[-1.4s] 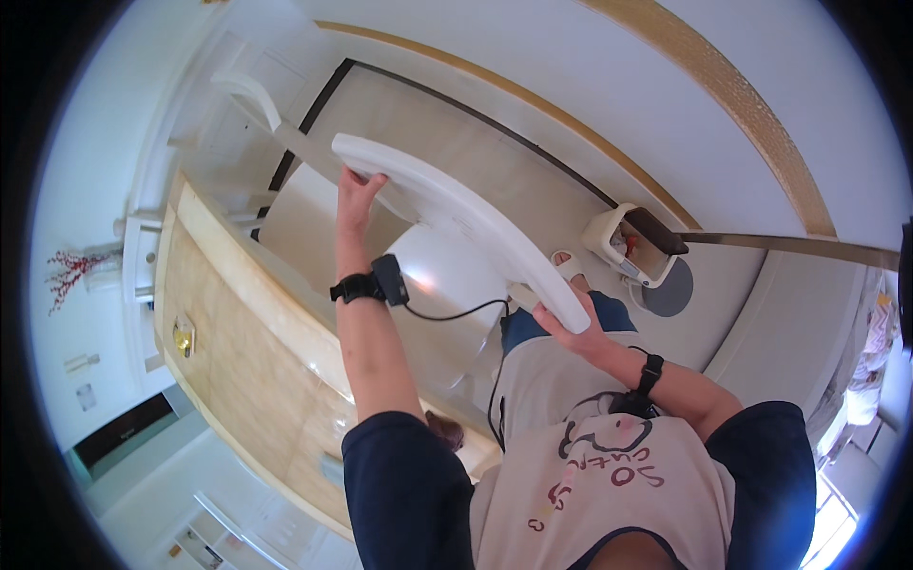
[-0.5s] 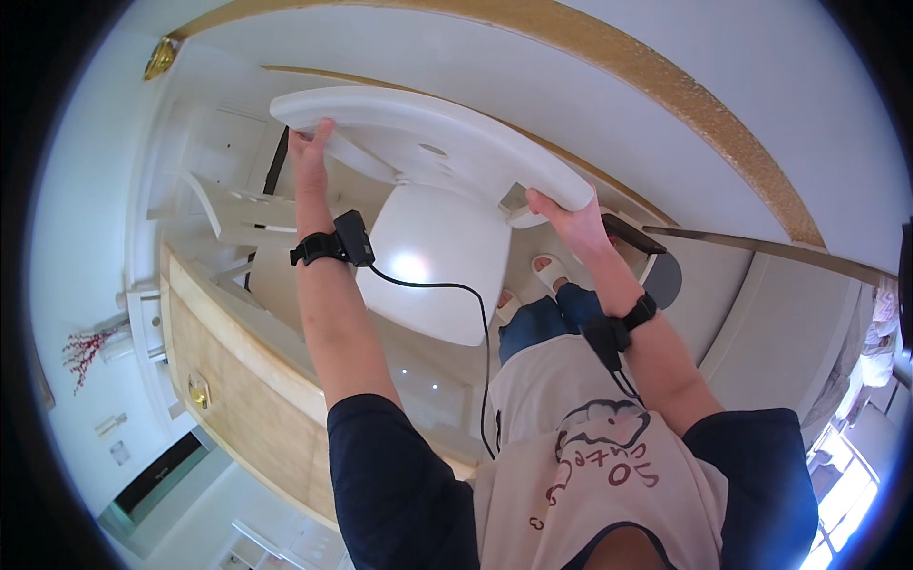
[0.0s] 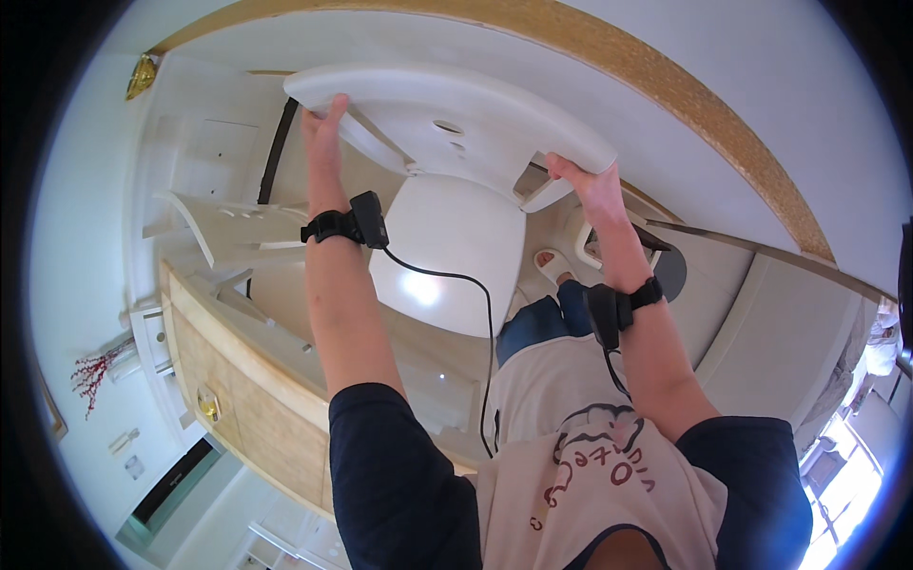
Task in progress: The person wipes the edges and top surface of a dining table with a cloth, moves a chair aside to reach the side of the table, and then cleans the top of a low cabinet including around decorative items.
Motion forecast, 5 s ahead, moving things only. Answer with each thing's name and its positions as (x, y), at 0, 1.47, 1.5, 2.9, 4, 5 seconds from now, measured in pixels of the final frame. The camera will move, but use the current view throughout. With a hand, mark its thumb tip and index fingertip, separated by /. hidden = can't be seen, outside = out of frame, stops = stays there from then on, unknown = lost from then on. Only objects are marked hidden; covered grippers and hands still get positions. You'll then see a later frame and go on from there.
dark brown cloth: hidden (422, 480) (422, 480) (374, 404) (371, 416) (334, 430)
left hand: (346, 93)/(327, 82) (424, 490)/(413, 481) (422, 490)/(412, 482) (380, 443)/(366, 442) (380, 447)/(369, 443) (388, 441)/(373, 441)
right hand: (548, 158)/(552, 152) (453, 473)/(424, 481) (452, 473)/(425, 479) (380, 401)/(375, 391) (362, 390)/(362, 383) (355, 416)/(331, 408)

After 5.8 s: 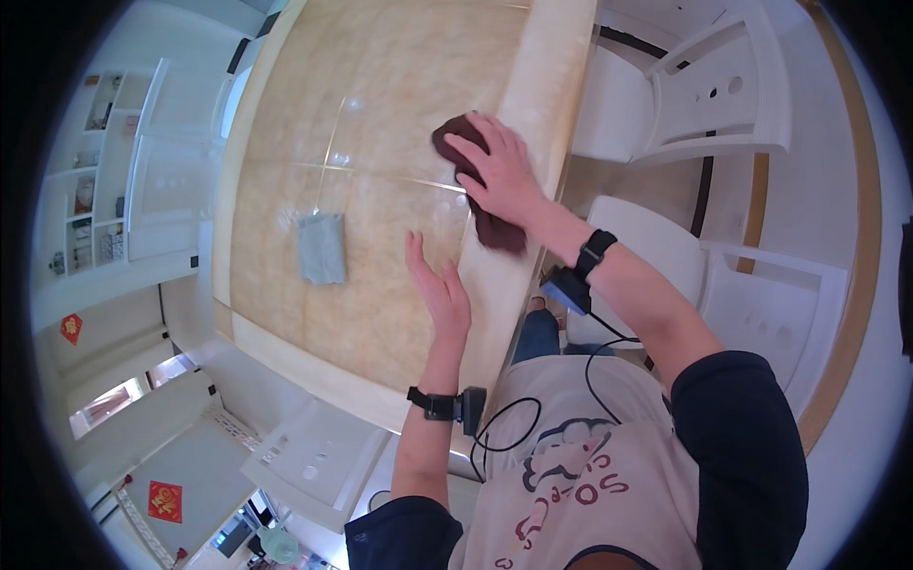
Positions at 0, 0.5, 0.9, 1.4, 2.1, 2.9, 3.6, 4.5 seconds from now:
dark brown cloth: (481, 182) (473, 106) (415, 140) (430, 114) (470, 216) (427, 168) (444, 109) (452, 103)
left hand: (447, 260)/(417, 236) (413, 190)/(387, 173) (416, 189)/(393, 170) (419, 187)/(395, 171) (491, 222)/(459, 188) (432, 192)/(415, 166) (451, 142)/(445, 118) (448, 126)/(443, 93)
right hand: (467, 189)/(455, 154) (498, 123)/(484, 102) (450, 164)/(443, 148) (459, 144)/(454, 106) (499, 223)/(485, 171) (531, 164)/(544, 134) stops

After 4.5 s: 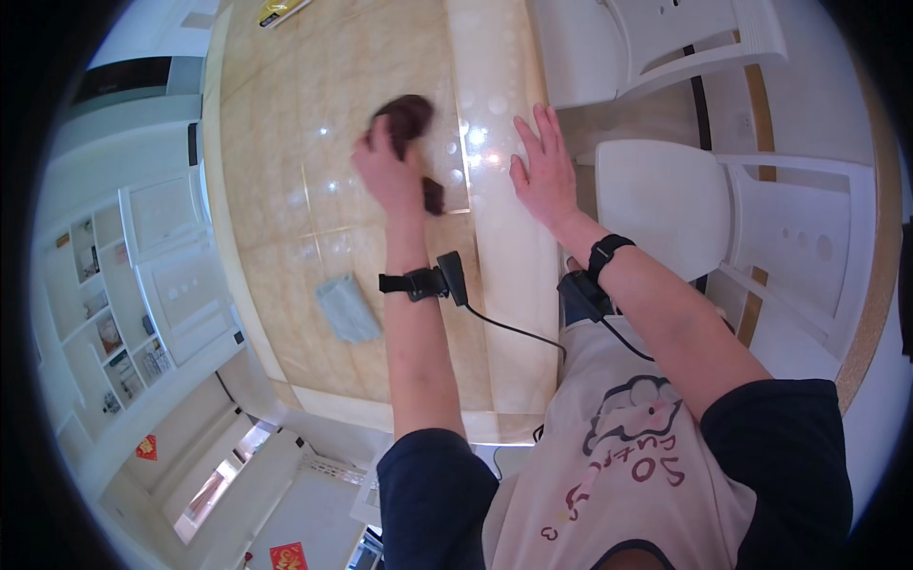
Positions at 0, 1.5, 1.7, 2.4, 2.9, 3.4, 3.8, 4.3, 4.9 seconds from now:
white dining chair: (611, 36) (611, 36) (611, 36) (611, 36) (631, 18) (627, 13) (681, 15) (707, 17) (708, 28)
dark brown cloth: (407, 140) (519, 129) (521, 177) (527, 185) hidden hidden hidden hidden hidden
left hand: (417, 148)/(396, 119) (513, 153)/(528, 114) (490, 215)/(498, 174) (690, 41)/(660, 33) outside outside/(703, 8) outside/(753, 8) (793, 18)/(791, 30) (798, 21)/(786, 29)
right hand: (516, 157)/(518, 122) (526, 176)/(522, 151) (607, 214)/(606, 191) (709, 101)/(741, 83) (666, 64)/(684, 65) (665, 70)/(671, 71) (735, 75)/(740, 74) (761, 86)/(768, 79) (771, 79)/(772, 72)

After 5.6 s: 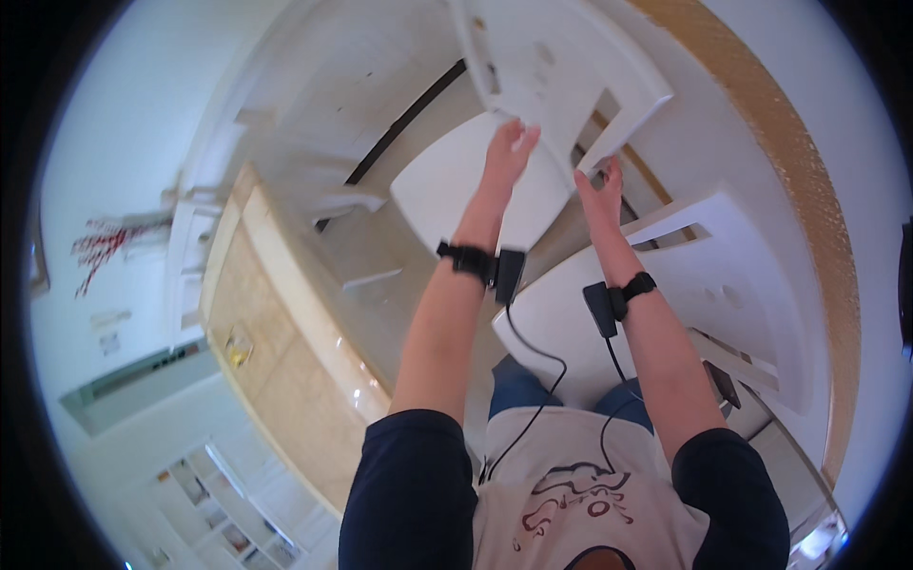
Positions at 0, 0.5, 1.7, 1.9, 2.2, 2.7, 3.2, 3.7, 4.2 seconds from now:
dark brown cloth: hidden (382, 480) (397, 471) (364, 414) (379, 459) (349, 444) (310, 387) (289, 326) (273, 385)
left hand: (535, 134)/(517, 125) (409, 463)/(381, 460) (400, 465)/(382, 463) (402, 460)/(383, 458) (404, 462)/(384, 460) (404, 460)/(383, 459) (413, 457)/(387, 456) (349, 436)/(327, 432) (330, 425)/(320, 422)
right hand: (573, 175)/(608, 156) (498, 358)/(489, 331) (417, 439)/(409, 422) (375, 390)/(368, 372) (407, 431)/(384, 430) (373, 420)/(352, 414) (344, 374)/(320, 366) (320, 320)/(307, 301) (323, 383)/(302, 376)

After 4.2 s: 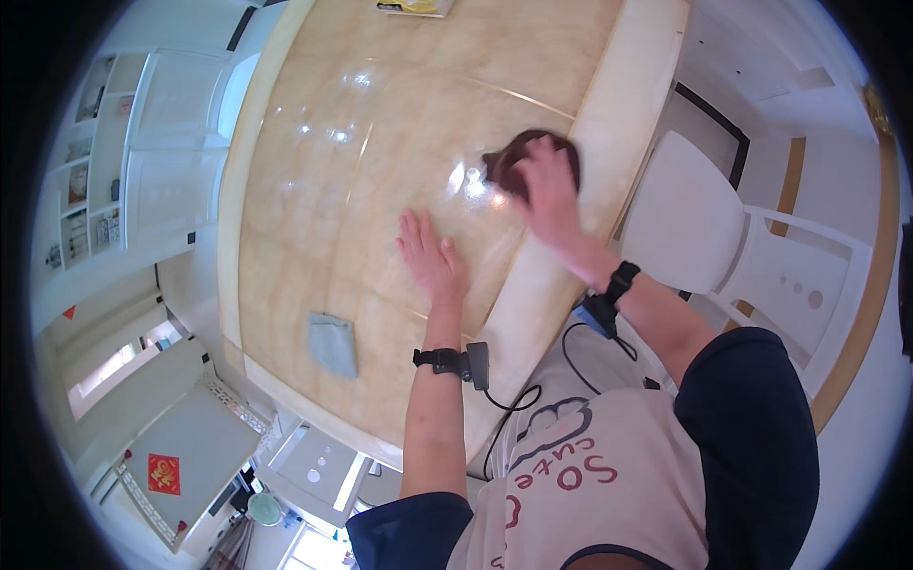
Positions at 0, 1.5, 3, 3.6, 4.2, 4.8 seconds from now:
dark brown cloth: (531, 165) (471, 198) (584, 30) (643, 81) (641, 107) (659, 74)
left hand: (445, 235)/(420, 212) (436, 270)/(392, 253) (496, 117)/(463, 98) (494, 110)/(464, 88) (490, 105)/(463, 86) (487, 106)/(462, 84)
right hand: (512, 203)/(514, 175) (497, 200)/(477, 192) (598, 49)/(586, 36) (642, 111)/(630, 88) (656, 131)/(654, 103) (660, 82)/(678, 71)

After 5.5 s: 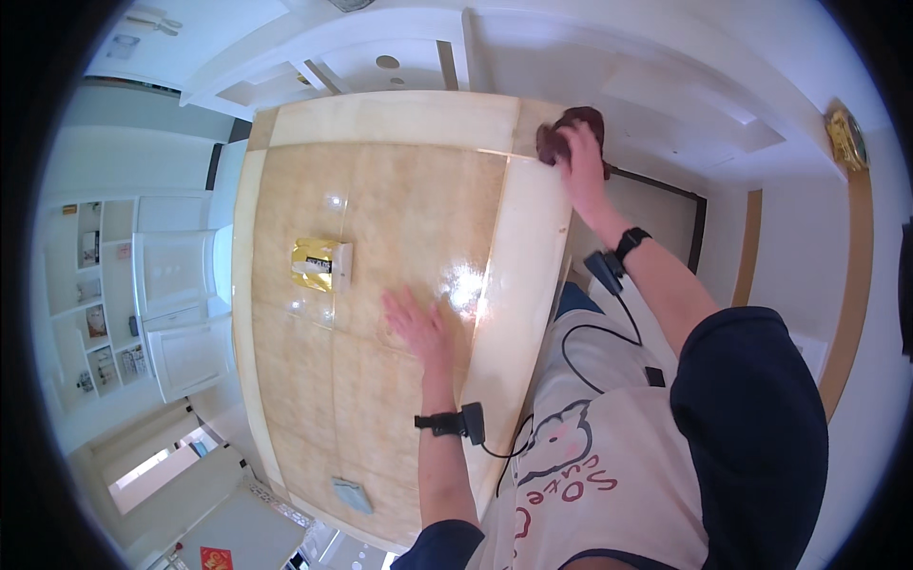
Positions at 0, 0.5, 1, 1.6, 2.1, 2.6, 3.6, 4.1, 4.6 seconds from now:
dark brown cloth: (573, 138) (526, 127) (440, 139) (403, 114) (469, 116) (563, 144) (558, 156) (561, 148) (583, 179)
left hand: (428, 313)/(399, 295) (407, 243)/(378, 230) (399, 240)/(369, 232) (401, 235)/(373, 229) (399, 240)/(371, 232) (389, 238)/(364, 232) (553, 250)/(526, 213) (554, 247)/(530, 212) (596, 207)/(585, 206)
right hand: (562, 155)/(563, 131) (526, 137)/(515, 116) (454, 144)/(433, 132) (402, 122)/(392, 115) (491, 113)/(470, 102) (583, 164)/(572, 136) (561, 160)/(583, 141) (566, 147)/(582, 130) (583, 180)/(590, 165)

